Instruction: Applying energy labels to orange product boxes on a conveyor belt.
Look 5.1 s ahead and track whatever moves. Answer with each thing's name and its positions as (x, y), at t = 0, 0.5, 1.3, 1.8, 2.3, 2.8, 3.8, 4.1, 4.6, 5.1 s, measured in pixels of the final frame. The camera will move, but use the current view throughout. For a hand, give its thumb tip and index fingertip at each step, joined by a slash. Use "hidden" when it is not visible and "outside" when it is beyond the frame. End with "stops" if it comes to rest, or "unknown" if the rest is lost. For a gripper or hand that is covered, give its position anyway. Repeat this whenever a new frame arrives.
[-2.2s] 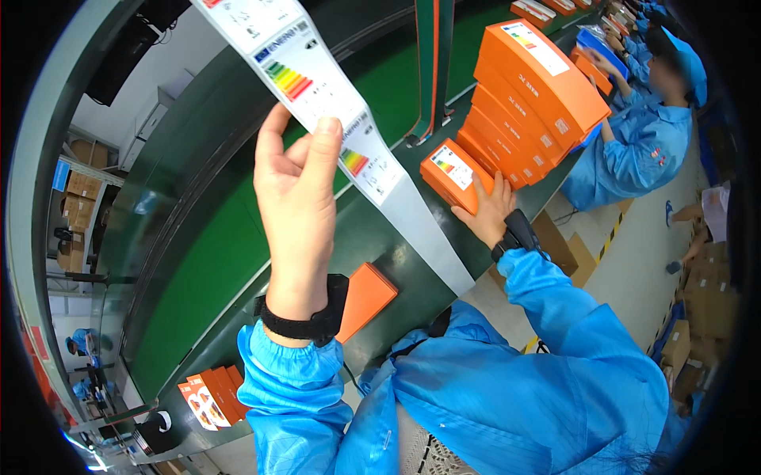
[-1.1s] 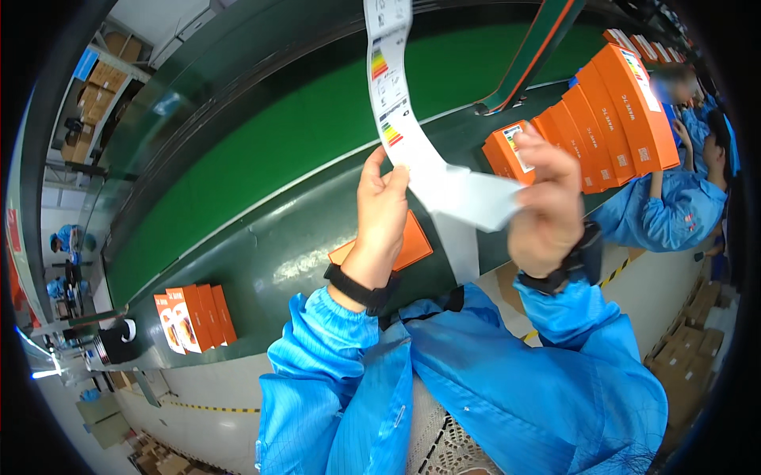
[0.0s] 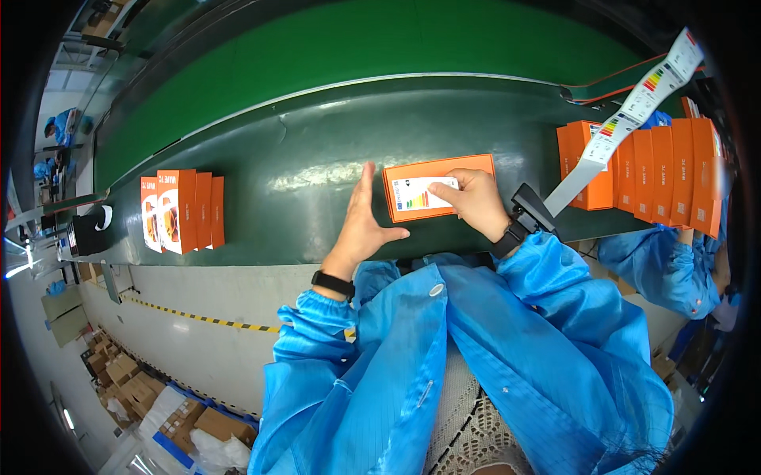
strip of energy labels: (621, 125) (621, 125) (621, 125) (621, 125) (621, 125) (621, 125) (636, 73) (614, 64) (580, 114) (580, 114)
orange product box: (439, 186) (442, 187) (442, 187) (438, 186) (436, 186) (643, 150) (608, 167) stops
energy label sticker: (424, 194) (423, 192) (422, 192) (420, 190) (417, 190) (669, 164) (615, 147) stops
energy label sticker: hidden hidden hidden hidden hidden (588, 133) (585, 172) (570, 162) (554, 188) (447, 172)
energy label sticker: hidden hidden hidden hidden hidden hidden (610, 101) (588, 105) (597, 102) (597, 102)
left hand: (404, 233)/(361, 161) (408, 227)/(372, 156) (405, 226)/(374, 155) (404, 227)/(375, 157) (398, 228)/(370, 157) (422, 198)/(395, 126) (611, 123)/(601, 94) (590, 117)/(582, 84) (536, 138)/(509, 85) (427, 184)/(393, 149)
right hand: (433, 187)/(434, 187) (428, 185)/(431, 182) (428, 186)/(433, 182) (428, 189)/(450, 173) (435, 224)/(429, 170) (609, 190)/(667, 180) (606, 164)/(627, 132) (598, 162)/(608, 154) (572, 163)/(578, 114) (462, 168)/(458, 167)

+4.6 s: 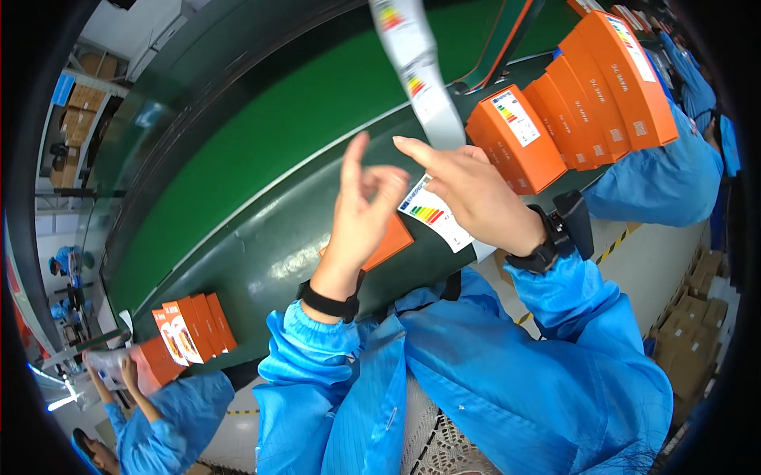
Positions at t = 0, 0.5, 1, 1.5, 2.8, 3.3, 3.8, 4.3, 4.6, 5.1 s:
orange product box: (386, 241) (386, 241) (384, 239) (386, 239) (382, 241) (379, 244) (367, 214) (415, 185) (457, 186) (532, 175)
energy label sticker: (438, 214) (369, 231) (361, 254) (363, 254) (359, 254) (352, 257) (344, 220) (398, 170) (451, 168) (543, 150)
left hand: (398, 179)/(361, 141) (348, 254)/(316, 234) (361, 281)/(315, 244) (361, 281)/(315, 244) (359, 282)/(316, 243) (359, 284)/(317, 244) (322, 260)/(270, 225) unknown
right hand: (432, 188)/(403, 145) (371, 227)/(372, 224) (357, 251)/(360, 246) (359, 252)/(361, 244) (362, 253)/(378, 237) (374, 286)/(359, 242) (392, 247)/(399, 183) (439, 271)/(480, 216) (467, 272)/(519, 224) (524, 253)/(585, 213)

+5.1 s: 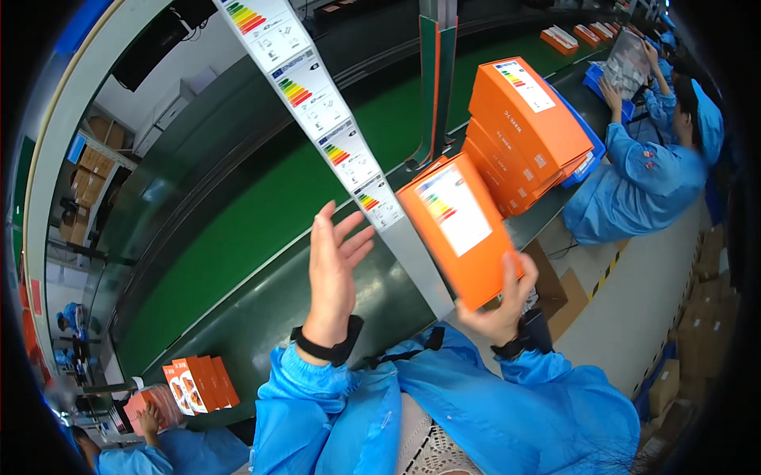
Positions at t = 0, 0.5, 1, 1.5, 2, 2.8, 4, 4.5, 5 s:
orange product box: (464, 232) (457, 192) stops
stack of orange boxes: (206, 384) (206, 384) (206, 384) (198, 374) (231, 360) (281, 306) (324, 309) stops
stack of orange boxes: (174, 388) (174, 388) (174, 388) (174, 388) (174, 388) (174, 388) (174, 388) (199, 379) (237, 359)
energy label sticker: (453, 210) (460, 171) hidden hidden hidden (452, 175) stops
left hand: (317, 217)/(339, 207) (284, 307)/(291, 302) (220, 421)/(224, 416) (201, 410)/(209, 405) (239, 400)/(247, 393) (265, 324)/(242, 302) (173, 405)/(176, 403) (200, 380)/(213, 379) (229, 362)/(228, 355)
right hand: (462, 299)/(503, 253) (479, 236)/(500, 199) (243, 340)/(223, 320) (202, 409)/(179, 383) (220, 401)/(200, 370) (312, 327)/(317, 300) (217, 395)/(214, 388) (194, 411)/(185, 392) (246, 353)/(259, 335)

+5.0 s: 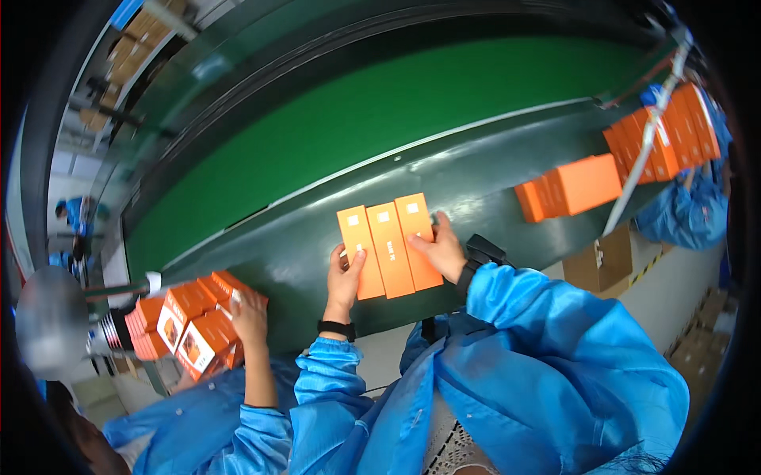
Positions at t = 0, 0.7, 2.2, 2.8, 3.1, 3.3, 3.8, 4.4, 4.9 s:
strip of energy labels: (652, 125) (652, 125) (652, 125) (642, 69) (681, 81) (680, 78) (672, 95) (682, 89) (682, 89)
stack of orange boxes: (568, 190) (592, 196) (542, 219) hidden hidden hidden hidden hidden hidden
stack of orange boxes: (390, 247) (619, 164) (564, 194) (645, 160) stops
orange product box: (360, 252) (636, 156) (568, 197) (670, 153) (670, 153) (670, 153) (670, 153) (670, 153) (643, 166)
energy label sticker: hidden (639, 121) (639, 121) (642, 131) (687, 173) (685, 171) hidden (684, 160) (641, 173)
energy label sticker: hidden (659, 87) (659, 87) (659, 87) (665, 117) (664, 123) (660, 113) (669, 95) (669, 95)
left hand: (363, 253)/(353, 245) (620, 204)/(634, 147) (522, 196)/(531, 204) (695, 164)/(662, 112) (694, 145)/(665, 104) (690, 135)/(664, 106) (682, 131)/(655, 103) (679, 167)/(655, 127) (623, 232)/(598, 142)
right hand: (410, 238)/(426, 216) (612, 199)/(598, 177) unknown

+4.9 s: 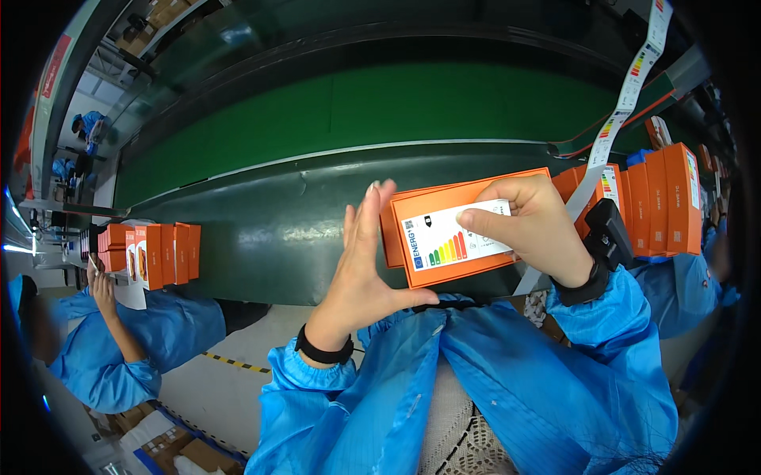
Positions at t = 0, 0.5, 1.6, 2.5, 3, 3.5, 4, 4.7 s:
strip of energy labels: (612, 125) (612, 125) (612, 125) (612, 125) (612, 125) (612, 125) (640, 71) (627, 56)
stack of orange boxes: (458, 226) (462, 225) (463, 228) (455, 227) (419, 222) stops
orange product box: (473, 228) (474, 226) (477, 222) (474, 222) (583, 190) (623, 204) stops
energy label sticker: (458, 235) (464, 234) (458, 234) (450, 228) (570, 193) (621, 183) (630, 187) (630, 187)
energy label sticker: (607, 142) (607, 142) (607, 142) (607, 142) (607, 142) (607, 142) (607, 142) (614, 186)
left hand: (432, 299)/(370, 182) (437, 291)/(378, 181) (435, 290)/(381, 178) (428, 287)/(374, 179) (466, 241)/(398, 110) (589, 146)/(564, 73) (618, 104)/(610, 102) (596, 106)/(590, 110)
right hand: (464, 216)/(468, 216) (461, 216)/(466, 215) (461, 214)/(470, 210) (488, 282)/(505, 182) (590, 256)/(646, 210) (603, 236)/(640, 221) (620, 208)/(638, 180) (633, 195)/(647, 196)

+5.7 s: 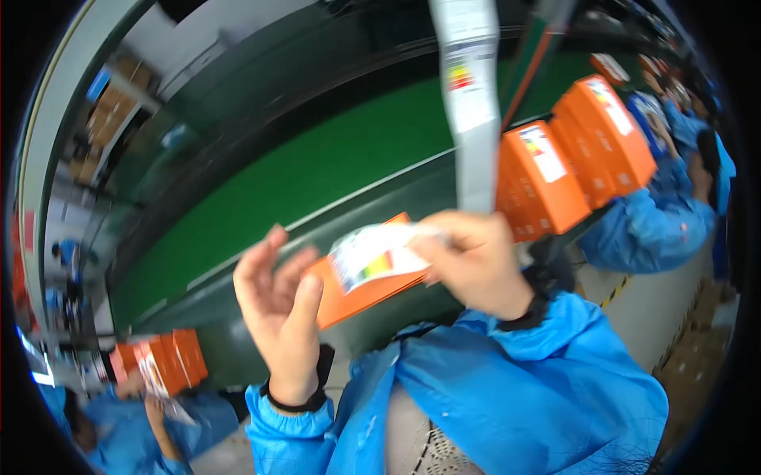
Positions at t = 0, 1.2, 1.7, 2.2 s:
stack of orange boxes: (363, 279) (401, 266) stops
energy label sticker: (383, 253) (356, 285) stops
left hand: (307, 285)/(260, 248) (361, 325)/(290, 261) stops
right hand: (412, 241)/(408, 239) (348, 276)/(360, 272) (352, 276)/(358, 272) (349, 278)/(364, 273)

